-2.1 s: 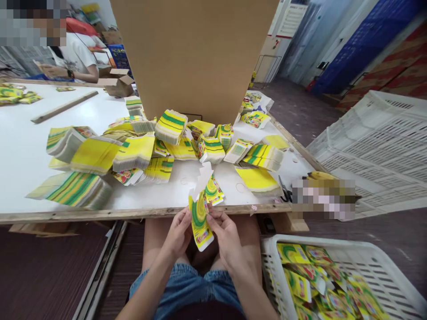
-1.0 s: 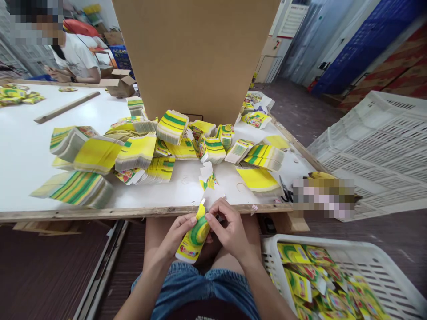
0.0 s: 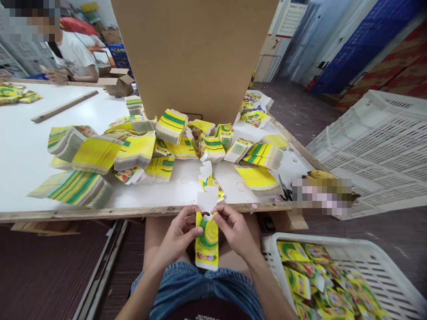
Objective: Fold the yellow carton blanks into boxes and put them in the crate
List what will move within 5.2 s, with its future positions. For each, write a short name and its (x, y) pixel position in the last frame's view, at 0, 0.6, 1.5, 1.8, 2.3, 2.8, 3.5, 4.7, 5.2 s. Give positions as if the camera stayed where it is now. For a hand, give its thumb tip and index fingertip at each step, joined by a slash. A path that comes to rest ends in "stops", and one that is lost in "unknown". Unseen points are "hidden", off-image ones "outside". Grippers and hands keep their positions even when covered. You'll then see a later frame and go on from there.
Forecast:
yellow carton blank: hidden (211, 186) (211, 186) (211, 187) (211, 185) (201, 213) (197, 224) (207, 217) (208, 238)
left hand: (205, 228)/(202, 215) (206, 223)/(205, 207) (220, 220)/(221, 209) (212, 222)/(214, 214) (207, 217)/(208, 210) (194, 203)/(203, 197) (194, 213)/(202, 213) (205, 215)/(202, 205) (205, 229)/(203, 211)
right hand: (214, 215)/(213, 217) (211, 219)/(210, 206) (264, 218)/(266, 217) (213, 191)/(221, 186) (216, 188)/(221, 183) (207, 212)/(208, 214) (213, 212)/(206, 202) (211, 210)/(211, 211) (215, 213)/(212, 216)

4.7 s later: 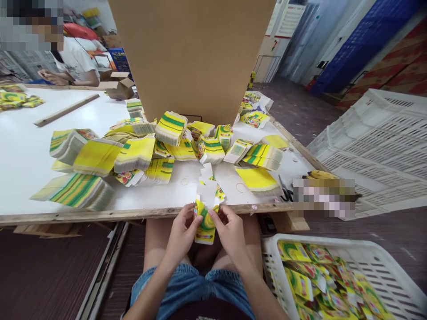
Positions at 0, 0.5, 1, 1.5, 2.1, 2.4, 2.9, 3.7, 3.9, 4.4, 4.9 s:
yellow carton blank: (206, 219) (207, 239) (206, 233) (208, 233) hidden hidden hidden hidden hidden hidden hidden
yellow carton blank: hidden hidden (211, 188) (211, 188) (211, 188) (210, 187) (213, 189) (198, 231) (197, 234) (201, 231) (207, 228)
left hand: (204, 216)/(201, 206) (204, 231)/(203, 212) (205, 227)/(205, 210) (207, 226)/(205, 207) (214, 221)/(214, 209) (203, 224)/(204, 214) (197, 212)/(197, 202) (196, 219)/(205, 220) (197, 219)/(206, 223) (199, 216)/(204, 213) (203, 222)/(197, 202)
right hand: (210, 211)/(210, 212) (214, 215)/(211, 218) (221, 208)/(215, 210) (211, 220)/(209, 209) (263, 208)/(266, 208) (212, 194)/(220, 188) (220, 190)/(222, 191) (211, 222)/(206, 204) (213, 224)/(208, 213) (213, 217)/(216, 208) (215, 216)/(218, 203)

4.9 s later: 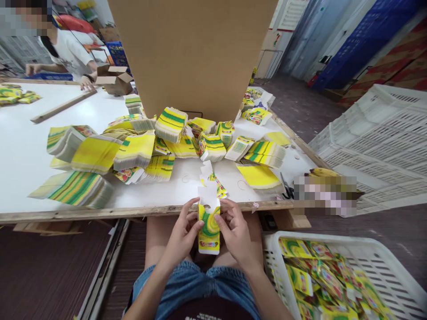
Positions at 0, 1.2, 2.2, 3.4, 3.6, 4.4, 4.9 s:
yellow carton blank: (209, 228) (210, 234) (306, 287) stops
yellow carton blank: hidden (213, 186) (219, 187) (202, 240) (203, 241) (212, 229) (212, 240)
left hand: (204, 220)/(198, 200) (208, 225)/(208, 207) (216, 181)/(211, 182) (209, 226)/(217, 229) (207, 226)/(213, 231) (209, 227)/(200, 202) (210, 238)/(204, 221)
right hand: (217, 215)/(220, 201) (213, 220)/(212, 207) (230, 201)/(235, 189) (216, 231)/(214, 226) (213, 227)/(213, 230) (220, 217)/(226, 206) (219, 225)/(216, 210)

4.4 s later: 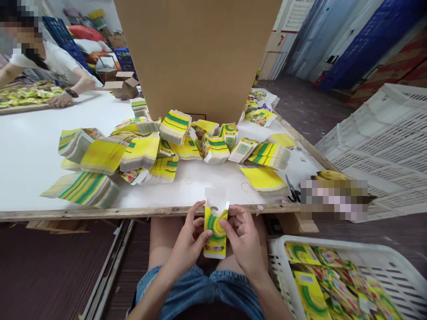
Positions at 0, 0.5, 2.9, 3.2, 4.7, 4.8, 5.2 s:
yellow carton blank: (216, 230) (215, 242) hidden hidden hidden hidden hidden
bundle of yellow carton blanks: (141, 152) (141, 152) (122, 158) (191, 171) (203, 178) (205, 178) (207, 178)
black-handled scissors: (293, 190) (293, 190) (293, 190) (293, 190) hidden (310, 182) (249, 191)
left hand: (212, 229)/(203, 204) (213, 239)/(207, 222) (107, 157)/(119, 158) (181, 174)/(181, 175) (205, 182)/(199, 182) (207, 186)/(202, 185) (201, 172)/(203, 170)
right hand: (224, 218)/(229, 208) (222, 227)/(219, 211) (223, 223)/(220, 219) (226, 209)/(223, 205) unknown

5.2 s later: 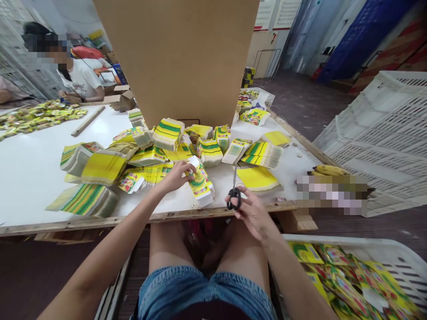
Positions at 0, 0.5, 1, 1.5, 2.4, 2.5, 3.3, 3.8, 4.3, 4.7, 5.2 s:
black-handled scissors: (234, 193) (205, 197) (251, 179) (280, 181) stops
yellow carton blank: hidden hidden hidden hidden hidden hidden hidden (202, 182) (209, 213) (200, 236) (200, 233)
left hand: (193, 177)/(194, 174) (193, 172)/(193, 176) (189, 164)/(189, 160) unknown
right hand: (232, 200)/(237, 192) (206, 188)/(206, 199) (246, 176)/(253, 176) (284, 173)/(282, 172) (205, 193)/(197, 185) (211, 190)/(201, 181) (243, 209)/(239, 216) (218, 189)/(217, 189) (221, 211)/(221, 208) (208, 233)/(208, 232) (209, 234)/(207, 233)

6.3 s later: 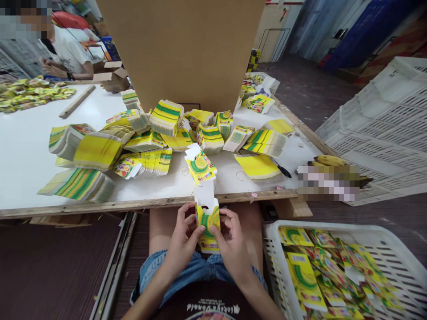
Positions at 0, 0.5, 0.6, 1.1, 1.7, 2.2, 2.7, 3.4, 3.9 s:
yellow carton blank: (208, 224) (210, 250) (212, 252) (214, 233) (262, 240) hidden hidden hidden hidden
yellow carton blank: (200, 165) (200, 165) (200, 165) (200, 165) (200, 165) (201, 167) (202, 167) (204, 216) (207, 227)
left hand: (205, 225)/(195, 206) (207, 241)/(205, 227) (209, 244)/(205, 227) (211, 232)/(215, 216) (219, 218)/(220, 199) (204, 187)/(205, 179) (202, 191)/(204, 179) (200, 213)/(208, 206) (204, 227)/(200, 204)
right hand: (213, 225)/(217, 210) (217, 230)/(215, 229) (218, 228)/(217, 235) (221, 224)/(218, 213) (264, 221)/(261, 215) (231, 206)/(227, 208) (212, 172)/(212, 169) (210, 217)/(210, 216) (216, 221)/(214, 206)

